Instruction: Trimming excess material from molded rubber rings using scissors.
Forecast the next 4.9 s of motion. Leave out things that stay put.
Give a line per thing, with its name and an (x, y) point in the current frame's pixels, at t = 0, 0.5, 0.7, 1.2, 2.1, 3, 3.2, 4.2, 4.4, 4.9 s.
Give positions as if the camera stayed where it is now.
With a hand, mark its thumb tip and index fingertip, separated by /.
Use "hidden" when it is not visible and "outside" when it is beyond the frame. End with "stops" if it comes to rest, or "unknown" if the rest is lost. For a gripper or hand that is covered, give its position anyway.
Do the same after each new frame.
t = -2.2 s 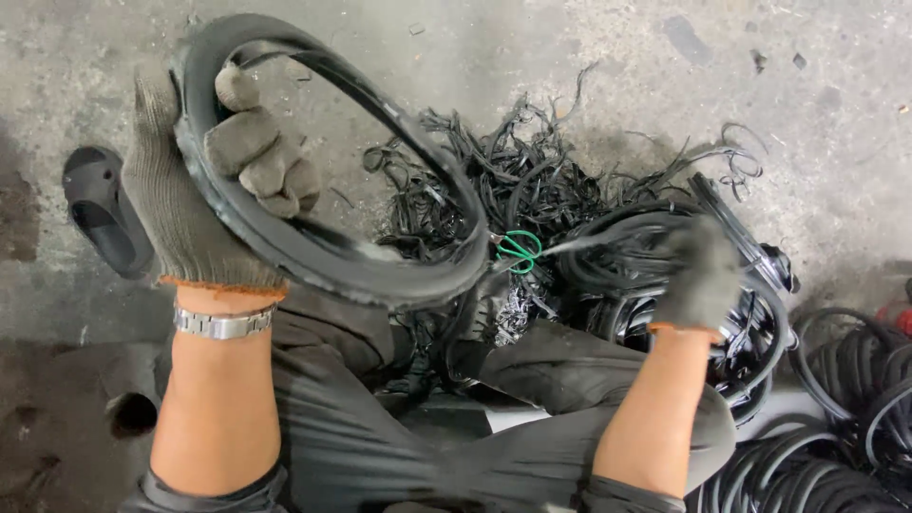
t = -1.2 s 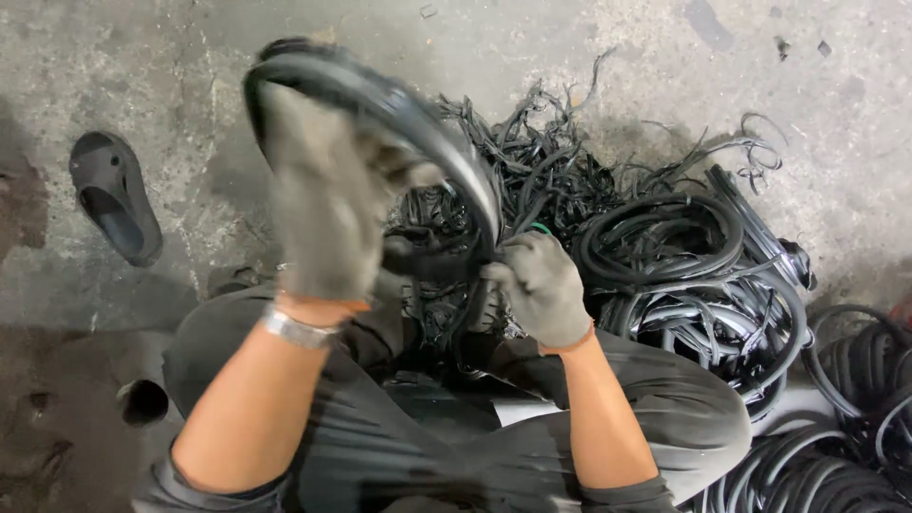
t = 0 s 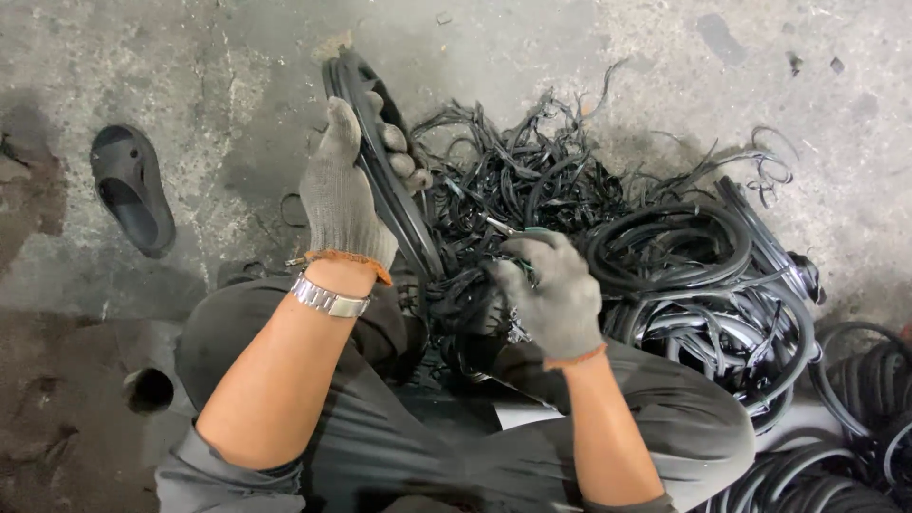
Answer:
black molded rubber ring: (385, 168) (425, 207) (410, 194) (360, 137) (378, 147) (510, 186) (548, 185) (546, 219) (521, 210) (511, 185)
left hand: (330, 99)/(374, 101) (373, 145)/(408, 138) (309, 103)/(351, 111) (188, 52)/(271, 54) (243, 77)/(328, 75) (480, 177)/(521, 208) (530, 233)/(524, 232) (543, 264)/(533, 189) (478, 231)/(486, 159) (445, 206)/(435, 142)
right hand: (497, 269)/(511, 243) (483, 272)/(488, 266) (510, 318)/(515, 330) (681, 258)/(667, 258) (460, 285)/(466, 276) (512, 285)/(507, 248) (494, 288)/(472, 260) (565, 255)/(558, 261) (668, 229)/(666, 260) (642, 238)/(628, 216)

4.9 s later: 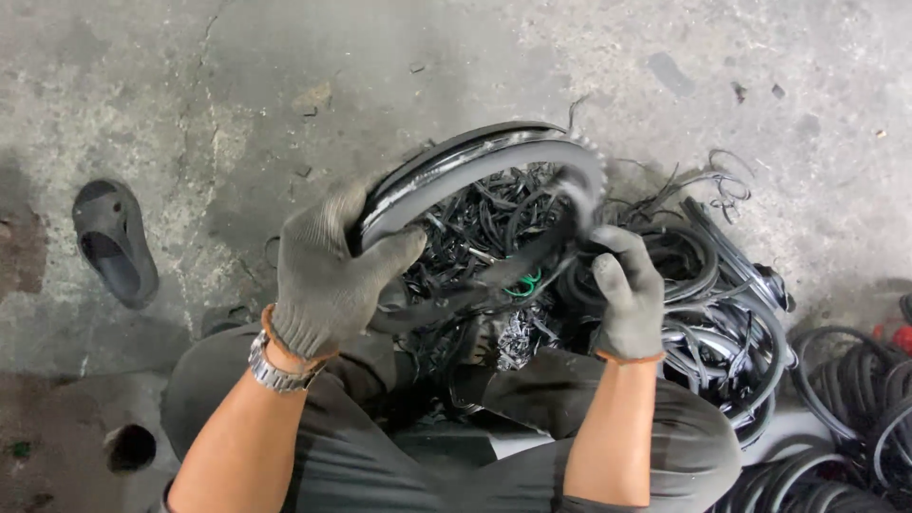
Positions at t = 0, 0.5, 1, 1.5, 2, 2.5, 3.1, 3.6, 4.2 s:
black molded rubber ring: (477, 221) (530, 257) (563, 285) (474, 245) (346, 151) (436, 215) (435, 192) (434, 226) (312, 184)
left hand: (417, 242)/(405, 185) (485, 300)/(483, 238) (543, 324)/(529, 225) (431, 188)/(412, 195) (143, 119)/(227, 152) (364, 169)/(374, 180) (382, 248)/(498, 240) (370, 166)/(407, 201) (643, 307)/(632, 305)
right hand: (607, 263)/(594, 243) (634, 261)/(586, 222) (528, 293)/(523, 284) (664, 323)/(632, 303) (591, 258)/(608, 252) (486, 262)/(509, 286) (489, 271)/(480, 297) (470, 288)/(473, 312) (581, 252)/(580, 264)

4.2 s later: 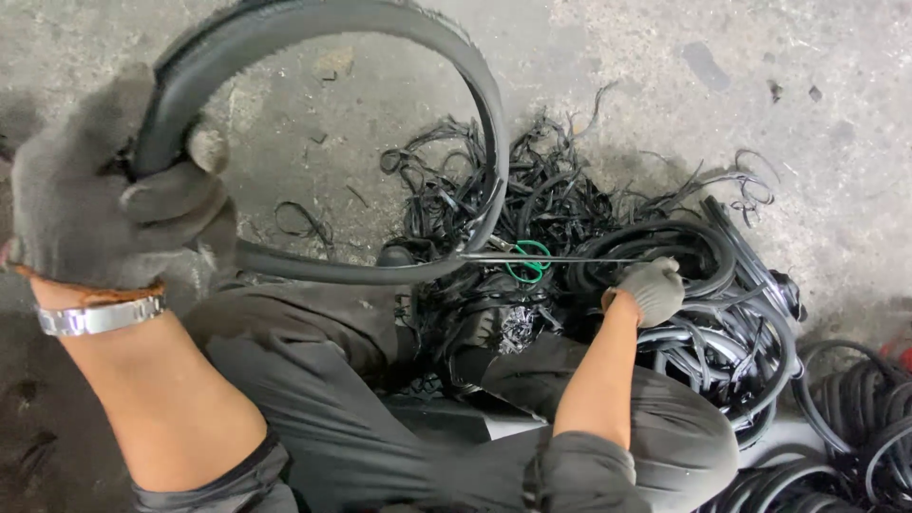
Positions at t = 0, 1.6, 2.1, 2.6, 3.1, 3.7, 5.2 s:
black molded rubber ring: (325, 140) (481, 188) (526, 215) (420, 123) (395, 160) (563, 213) (452, 168)
left hand: (653, 294)/(642, 291) (490, 205)/(486, 249) (506, 218)/(490, 232) (305, 83)/(336, 122) (232, 104)/(268, 139) (440, 160)/(471, 154) (316, 119)/(340, 134)
right hand: (596, 231)/(593, 245) (434, 271)/(435, 277) (451, 247)/(445, 243) (523, 234)/(515, 242) (622, 201)/(566, 207) (617, 222)/(516, 239) (533, 274)/(541, 271)

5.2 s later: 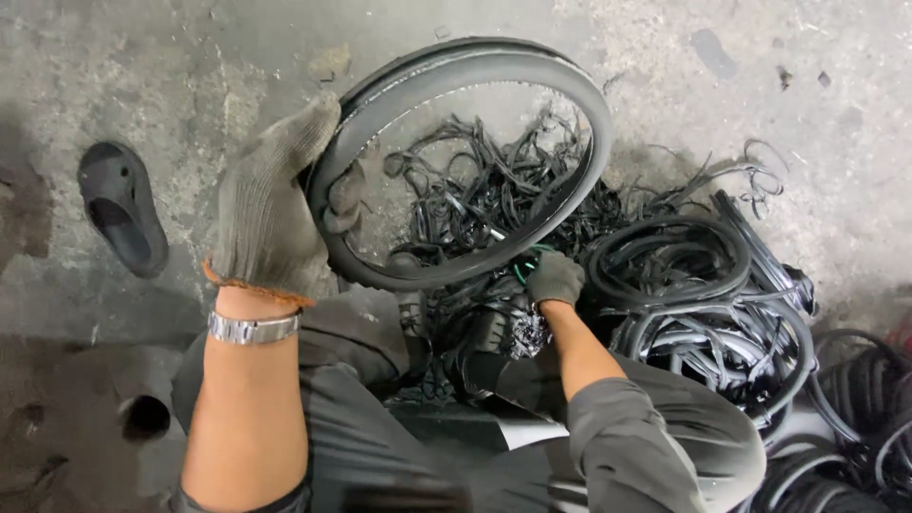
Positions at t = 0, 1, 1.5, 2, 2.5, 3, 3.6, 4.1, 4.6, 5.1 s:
black molded rubber ring: (459, 164) (487, 189) (499, 171) (467, 134) (475, 157) (405, 120) (435, 138) (487, 176) (515, 243) (475, 196)
green-handled scissors: (519, 254) (516, 242) (478, 233) (444, 209) (437, 215) (386, 180) (400, 196) (440, 241) (615, 259) (559, 261)
left hand: (317, 115)/(342, 131) (529, 243)/(511, 207) (500, 198)/(507, 198) (450, 157)/(472, 164) (450, 162)/(470, 171) (399, 132)/(411, 143) (411, 146)/(428, 165) (465, 193)/(480, 203) (481, 263)/(516, 209) (498, 198)/(421, 129)
right hand: (535, 268)/(543, 265) (522, 267)/(526, 235) (555, 233)/(552, 234) (518, 258)/(531, 223) (637, 216)/(639, 221) (695, 224)/(692, 227) (526, 292)/(520, 286) (453, 272)/(475, 221) (569, 256)/(597, 216) (515, 285)/(541, 256)

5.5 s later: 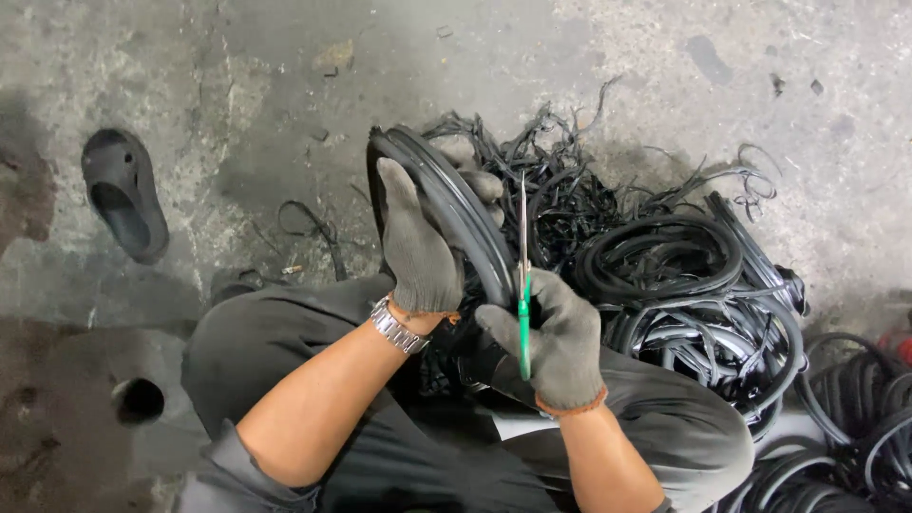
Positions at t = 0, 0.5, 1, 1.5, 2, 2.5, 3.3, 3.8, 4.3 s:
black molded rubber ring: (445, 214) (392, 214) (404, 186) (400, 201) (423, 226) (408, 245) (405, 237) stops
green-handled scissors: (523, 282) (496, 278) (539, 284) (556, 309) (542, 355) (532, 381) (520, 369) (524, 365) (527, 375)
left hand: (385, 165)/(456, 156) (327, 176)/(415, 170) (481, 200)/(480, 209) (318, 127)/(416, 94) (346, 199)/(416, 137) (352, 221)/(418, 164) (350, 214)/(411, 163) (345, 215)/(405, 163) (344, 219)/(409, 170)
right hand: (484, 315)/(503, 284) (476, 310)/(513, 279) (535, 308)/(573, 277) (548, 351)/(556, 312) (540, 390)/(564, 352) (526, 410)/(554, 372) (509, 397)/(543, 358) (514, 393)/(546, 361) (524, 401)/(547, 366)

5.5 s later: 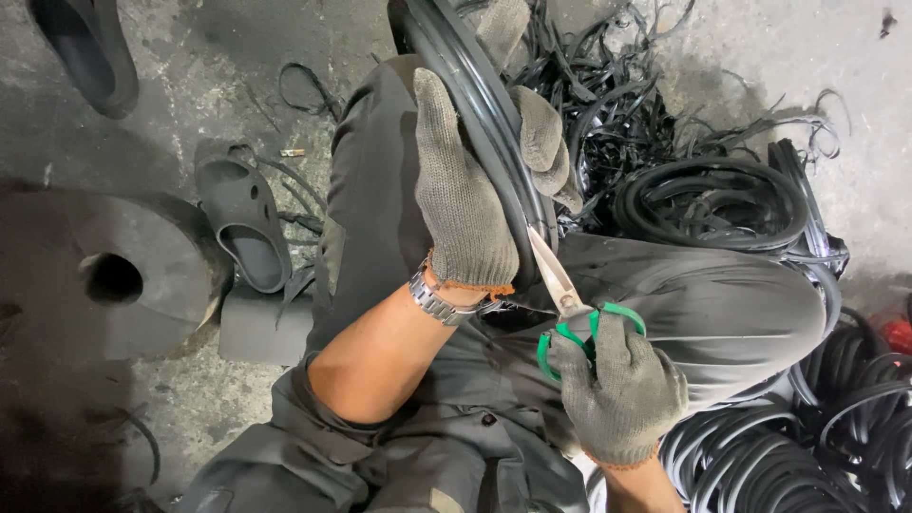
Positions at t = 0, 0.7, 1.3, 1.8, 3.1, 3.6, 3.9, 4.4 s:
black molded rubber ring: (477, 131) (494, 119) (494, 130) (491, 127) (489, 125) (485, 124) stops
green-handled scissors: (570, 305) (565, 280) (582, 306) (566, 288) (579, 294) (582, 287) (582, 282) (582, 276)
left hand: (426, 87)/(506, 31) (445, 101)/(540, 40) (449, 94)/(541, 107) (447, 96)/(532, 51) (449, 97)/(535, 74) (450, 103)/(527, 101) (451, 105)/(524, 97) (450, 107)/(524, 108)
right hand: (554, 336)/(601, 306) (558, 320)/(598, 291) (569, 336)/(600, 306) (551, 322)/(598, 286) (564, 327)/(611, 294) (567, 324)/(618, 286) (567, 320)/(618, 284) (564, 313)/(622, 276)

